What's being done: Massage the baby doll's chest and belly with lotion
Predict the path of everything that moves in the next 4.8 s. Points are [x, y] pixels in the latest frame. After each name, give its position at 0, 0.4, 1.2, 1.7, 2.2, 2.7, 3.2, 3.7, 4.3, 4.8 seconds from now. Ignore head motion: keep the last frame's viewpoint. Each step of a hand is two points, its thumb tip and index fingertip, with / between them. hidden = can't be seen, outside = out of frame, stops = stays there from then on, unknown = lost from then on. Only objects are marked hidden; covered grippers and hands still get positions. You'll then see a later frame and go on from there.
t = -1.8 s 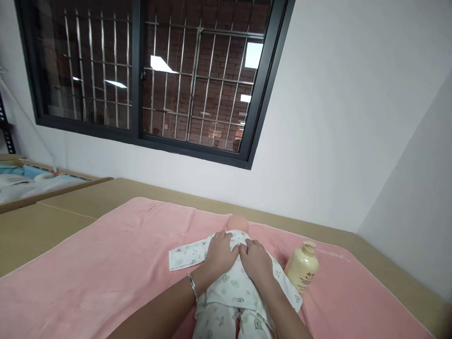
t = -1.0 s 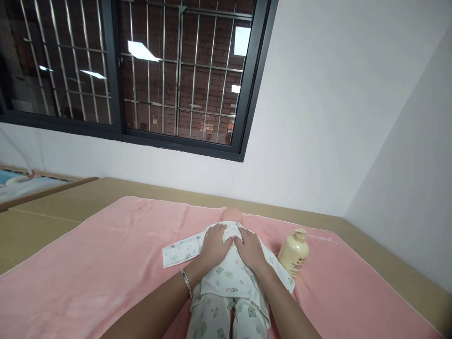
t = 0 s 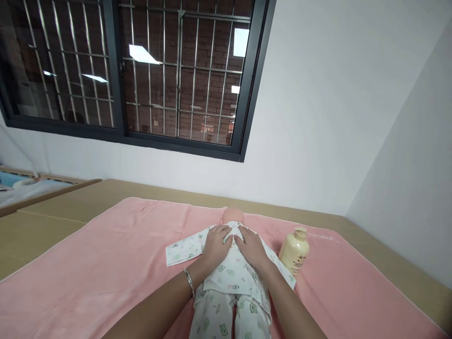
right hand: [236, 235]/[236, 226] [237, 233]/[238, 236] [237, 234]/[236, 236] [236, 234]/[236, 230] [237, 234]/[236, 231] [236, 234]/[236, 226] stops

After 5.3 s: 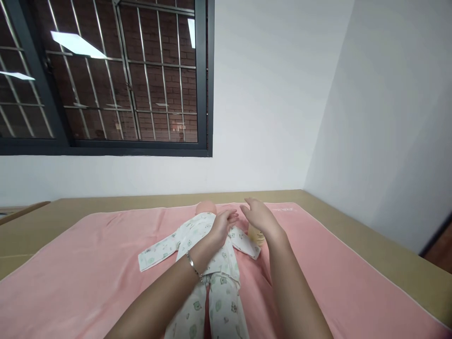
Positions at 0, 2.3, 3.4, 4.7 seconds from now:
left hand: [232, 210]/[237, 210] [195, 210]/[206, 208] unknown
right hand: [243, 206]/[242, 202] [175, 251]/[182, 214] [176, 249]/[179, 217] [207, 227]/[203, 225]

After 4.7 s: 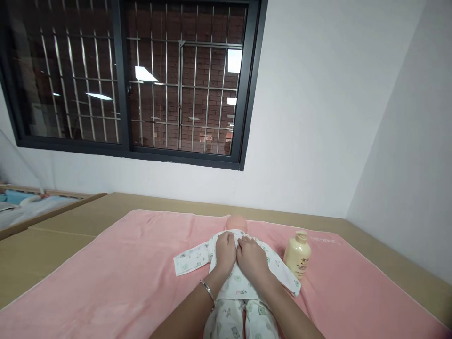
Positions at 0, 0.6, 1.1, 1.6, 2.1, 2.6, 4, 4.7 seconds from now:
right hand: [242, 245]/[236, 241] [244, 240]/[245, 235] [244, 240]/[245, 246] [246, 241]/[243, 234] [245, 241]/[245, 241] [245, 242]/[245, 237] [245, 241]/[243, 235] [244, 241]/[244, 234]

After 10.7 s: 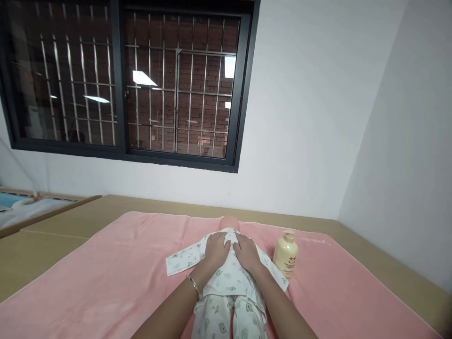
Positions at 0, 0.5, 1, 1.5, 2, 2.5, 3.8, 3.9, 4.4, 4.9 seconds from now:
right hand: [236, 240]/[234, 233] [235, 239]/[233, 236] [238, 239]/[237, 242] [236, 241]/[236, 245] [235, 239]/[236, 234] [235, 239]/[235, 234] [237, 239]/[235, 234] [236, 240]/[234, 235] [237, 239]/[236, 235] [237, 240]/[237, 245]

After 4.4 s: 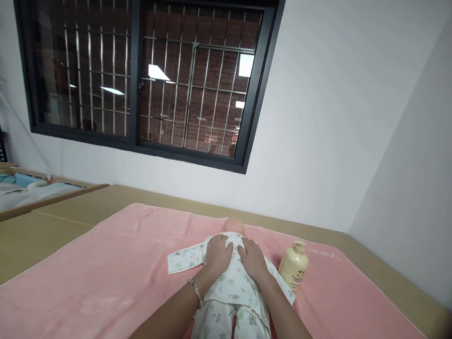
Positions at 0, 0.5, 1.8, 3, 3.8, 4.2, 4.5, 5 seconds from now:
right hand: [241, 244]/[240, 239] [242, 245]/[241, 250] [241, 245]/[240, 244] stops

